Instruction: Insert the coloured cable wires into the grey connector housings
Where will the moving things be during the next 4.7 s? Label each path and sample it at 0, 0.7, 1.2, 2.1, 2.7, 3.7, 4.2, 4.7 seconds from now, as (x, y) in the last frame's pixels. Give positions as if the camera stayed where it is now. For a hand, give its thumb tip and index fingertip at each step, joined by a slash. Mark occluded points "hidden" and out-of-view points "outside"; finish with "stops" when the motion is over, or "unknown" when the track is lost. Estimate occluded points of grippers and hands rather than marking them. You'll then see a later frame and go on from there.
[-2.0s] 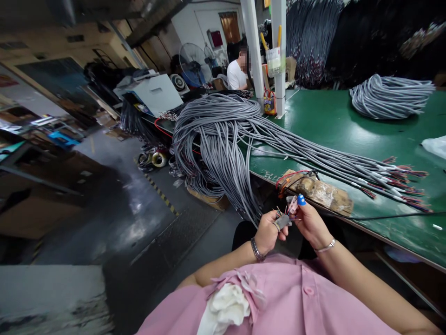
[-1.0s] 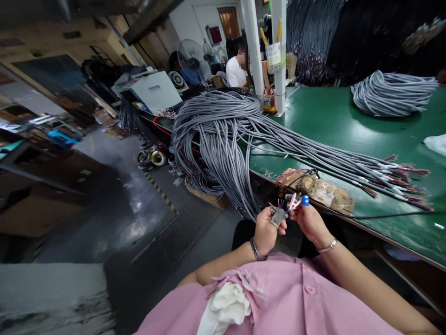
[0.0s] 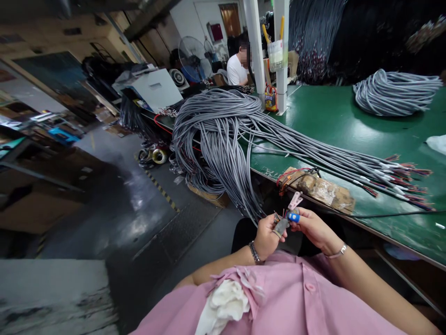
grey cable with coloured wire ends: (283, 219) (283, 225) (282, 222) (284, 213) (281, 214) (263, 220) hidden hidden
left hand: (286, 222)/(285, 228) (292, 229)/(289, 236) (290, 226)/(289, 233) (291, 215)/(291, 224) (287, 217)/(286, 224) (288, 237)/(287, 235) (278, 187)/(280, 187) (284, 152)/(279, 137)
right hand: (292, 217)/(292, 219) (288, 219)/(289, 221) (289, 219)/(289, 221) (302, 196)/(295, 200) (301, 197)/(293, 202) (311, 206)/(302, 207) (371, 191)/(364, 192) (360, 193)/(356, 194)

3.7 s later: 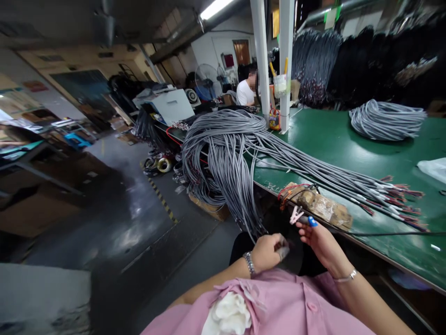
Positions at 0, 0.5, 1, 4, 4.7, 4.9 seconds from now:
bunch of grey cables with coloured wire ends: hidden hidden (277, 159) (267, 244) (269, 251) (247, 241)
left hand: (288, 251)/(287, 249) (279, 200)/(281, 200) (286, 168)/(281, 154) (277, 264)/(277, 265) (275, 264)/(274, 269) (260, 243)/(267, 243)
right hand: (310, 220)/(302, 222) (365, 208)/(359, 210) (356, 210)/(353, 211) (367, 204)/(365, 201) (285, 250)/(280, 245) (285, 252)/(283, 256)

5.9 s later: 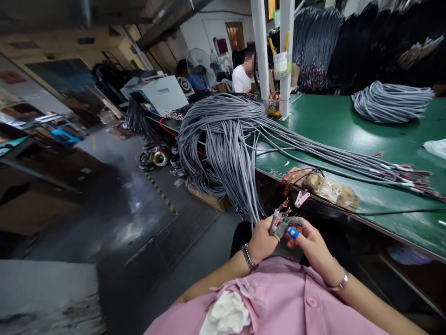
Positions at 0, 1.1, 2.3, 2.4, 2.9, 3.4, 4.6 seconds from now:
bunch of grey cables with coloured wire ends: (278, 221) (272, 222) (279, 209) stops
left hand: (289, 229)/(288, 228) (289, 231)/(284, 239) (295, 213)/(292, 227) stops
right hand: (290, 229)/(288, 228) (286, 222)/(287, 224) (309, 191)/(297, 198) (308, 191)/(297, 197) (315, 190)/(297, 198) (310, 194)/(302, 200) (312, 190)/(297, 194)

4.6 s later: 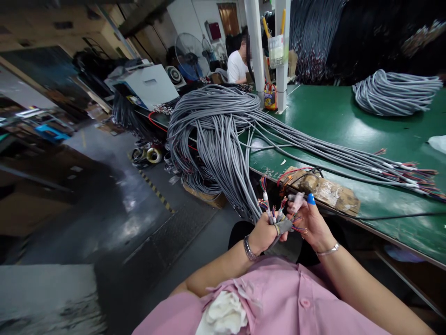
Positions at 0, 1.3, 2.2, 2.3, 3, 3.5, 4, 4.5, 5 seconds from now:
bunch of grey cables with coloured wire ends: (274, 215) (276, 212) (263, 221) (262, 220) (271, 214) (267, 215) (271, 213) (266, 218) (271, 220)
left hand: (293, 222)/(286, 235) (292, 217)/(290, 231) (282, 226)/(278, 242) (282, 224)/(278, 241) (288, 217)/(286, 233) (284, 215)/(284, 233) (288, 214)/(286, 230) (285, 217)/(283, 234) (290, 223)/(286, 235)
right hand: (310, 195)/(294, 199) (306, 197)/(296, 199) (306, 198)/(296, 200) (306, 198)/(296, 202) (306, 197)/(297, 200) (305, 198)/(296, 200) (303, 199)/(295, 199) (307, 197)/(296, 201) (291, 219)/(292, 220)

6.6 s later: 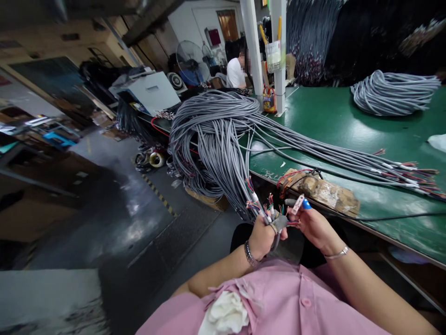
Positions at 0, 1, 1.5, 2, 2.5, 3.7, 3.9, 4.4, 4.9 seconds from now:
bunch of grey cables with coloured wire ends: (268, 215) (273, 214) (266, 221) (283, 228) (276, 221) (268, 225) (264, 223) stops
left hand: (286, 217)/(285, 234) (292, 218)/(286, 232) (286, 223)/(282, 239) (291, 241)/(289, 245) (290, 229)/(290, 239) (286, 233)/(286, 244) (282, 226)/(284, 240) stops
right hand: (302, 201)/(292, 207) (306, 197)/(296, 204) (308, 214)/(292, 220) (286, 231)/(285, 233) (293, 226)/(294, 230) (285, 225)/(285, 229) (288, 224)/(290, 230) (285, 223)/(284, 223) (304, 209)/(302, 213)

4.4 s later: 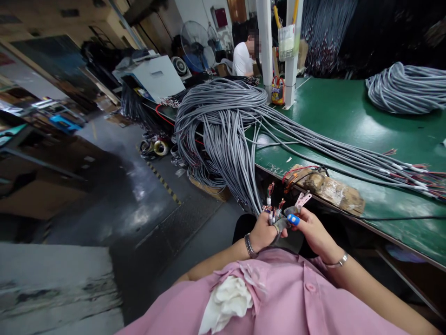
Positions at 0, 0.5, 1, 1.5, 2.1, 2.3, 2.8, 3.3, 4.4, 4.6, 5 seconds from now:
bunch of grey cables with coloured wire ends: (273, 214) (272, 215) (281, 208) (282, 210) (279, 209) (281, 209) (279, 211) (275, 209) (275, 209) (273, 209) (277, 215)
left hand: (289, 222)/(287, 235) (289, 221)/(288, 236) (300, 213)/(299, 228) (299, 219)/(297, 235) (297, 215)/(297, 229) (298, 216)/(297, 231) (298, 219)/(296, 235) (294, 212)/(295, 228) (294, 212)/(295, 227) (293, 212)/(295, 227) (296, 220)/(296, 235)
right hand: (290, 218)/(289, 217) (309, 206)/(307, 209) (312, 195)/(301, 203) (315, 195)/(303, 201) (313, 198)/(304, 204) (311, 195)/(301, 199) (314, 195)/(303, 198) (312, 195)/(300, 201) (311, 194)/(301, 198) (311, 194)/(301, 198) (315, 194)/(303, 199)

